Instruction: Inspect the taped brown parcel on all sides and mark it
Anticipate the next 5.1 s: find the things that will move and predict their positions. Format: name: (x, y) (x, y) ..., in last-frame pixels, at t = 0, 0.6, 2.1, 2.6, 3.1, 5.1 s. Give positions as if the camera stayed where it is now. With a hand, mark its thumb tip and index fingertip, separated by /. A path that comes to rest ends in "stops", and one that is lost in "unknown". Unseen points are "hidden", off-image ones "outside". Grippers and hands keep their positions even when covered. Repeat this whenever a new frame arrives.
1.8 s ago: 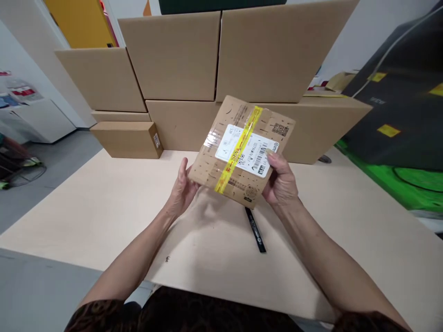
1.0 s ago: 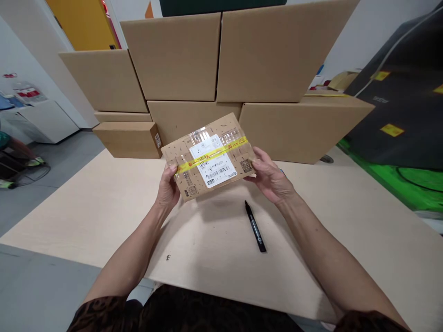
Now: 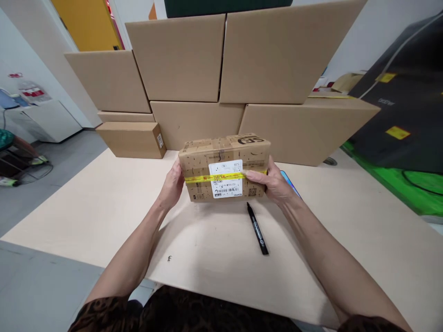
brown parcel with yellow tape: (225, 169) (217, 156) (226, 158) (224, 151) (212, 155) (226, 166)
left hand: (180, 162)/(191, 150) (189, 169)/(177, 151) (179, 172)/(187, 152) (174, 157)/(184, 153) (176, 161)/(156, 141) (197, 170)/(196, 161)
right hand: (244, 172)/(248, 149) (252, 176)/(253, 143) (251, 172)/(254, 149) (238, 185)/(246, 147) (268, 161)/(242, 151) (269, 157)/(270, 157)

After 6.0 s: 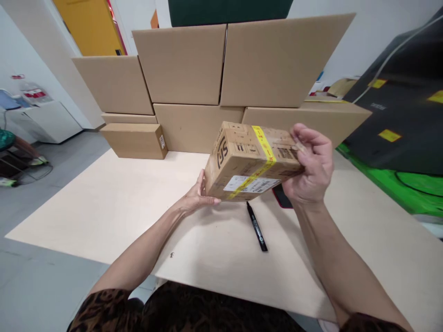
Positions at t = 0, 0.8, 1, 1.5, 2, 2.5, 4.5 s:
brown parcel with yellow tape: (251, 162) (220, 174) (217, 169) (219, 167) (219, 167) (218, 173) (236, 189)
left hand: (220, 200)/(207, 166) (183, 165)/(194, 164) (179, 163)/(184, 159) (177, 164)/(182, 159) (201, 172)/(188, 156) (203, 176)/(189, 157) (207, 189)/(197, 157)
right hand: (296, 152)/(306, 135) (254, 160)/(263, 146) (246, 163)/(257, 152) (246, 165)/(247, 162) (253, 167)/(248, 162) (251, 170)/(243, 167) (261, 180)/(262, 159)

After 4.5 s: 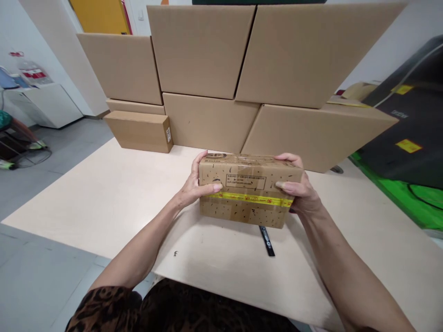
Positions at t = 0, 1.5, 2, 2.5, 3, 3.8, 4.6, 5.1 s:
brown parcel with yellow tape: (248, 189) (231, 187) (224, 178) stops
black marker pen: (267, 241) (267, 241) (267, 241) (290, 229) (306, 181) (269, 236) (276, 234) (276, 234)
smartphone with red case: (302, 199) (302, 199) (302, 199) (302, 199) (302, 199) (302, 199) (290, 190) (285, 181)
left hand: (216, 188)/(207, 152) (207, 162)/(200, 154) (202, 160)/(197, 159) stops
right hand: (276, 182)/(277, 160) (259, 165)/(252, 165) (276, 220)/(256, 217) (273, 223)/(281, 230) (262, 169)/(264, 181) (275, 227)/(258, 226) (278, 191)/(291, 188) (290, 183)/(294, 169)

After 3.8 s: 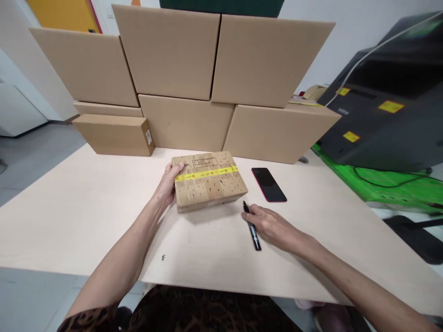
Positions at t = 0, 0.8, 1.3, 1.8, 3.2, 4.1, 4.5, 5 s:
brown parcel with yellow tape: (208, 180) (208, 179) (207, 180) (200, 182) (206, 181) stops
smartphone with red case: (269, 184) (265, 182) (256, 174) (227, 183) (250, 170) (262, 174) stops
right hand: (257, 218)/(242, 220) (258, 185)/(268, 180) (264, 176)/(267, 163) (239, 181)/(240, 170) (259, 169)/(261, 164) unknown

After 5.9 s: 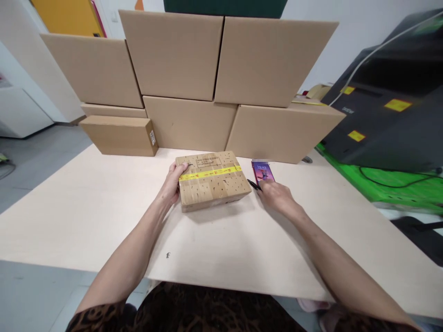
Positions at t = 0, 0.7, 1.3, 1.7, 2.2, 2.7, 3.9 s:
brown parcel with yellow tape: (213, 180) (220, 169) (220, 172) (226, 165) (226, 154) (236, 166) (214, 170)
black marker pen: (256, 186) hidden hidden hidden hidden hidden (272, 193)
left hand: (189, 162)/(184, 161) (182, 164)/(180, 146) (178, 156)/(185, 156) (189, 165)/(181, 149) (199, 178)/(176, 146) (174, 159)/(196, 152) (166, 156)/(183, 151)
right hand: (257, 189)/(255, 189) (238, 186)/(240, 156) (264, 166)/(271, 146) (254, 162)/(244, 157) (268, 162)/(260, 148) (270, 164)/(264, 149) (248, 175)/(244, 152)

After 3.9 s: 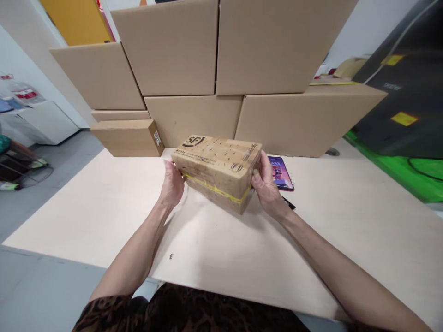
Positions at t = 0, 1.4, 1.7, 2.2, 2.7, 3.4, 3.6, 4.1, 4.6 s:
brown parcel with yellow tape: (216, 171) (217, 182) (225, 182) (227, 167) (221, 178) (212, 171) (217, 164) (232, 173) (230, 167)
left hand: (165, 158)/(185, 151) (195, 183)/(185, 144) (199, 187)/(189, 143) (180, 164)/(199, 151) (192, 169)/(200, 156) (189, 165)/(185, 167) (189, 168)/(186, 162) (194, 174)/(188, 153) (193, 170)/(196, 156)
right hand: (253, 175)/(250, 148) (240, 188)/(234, 175) (235, 196)/(232, 176) (231, 206)/(259, 163) unknown

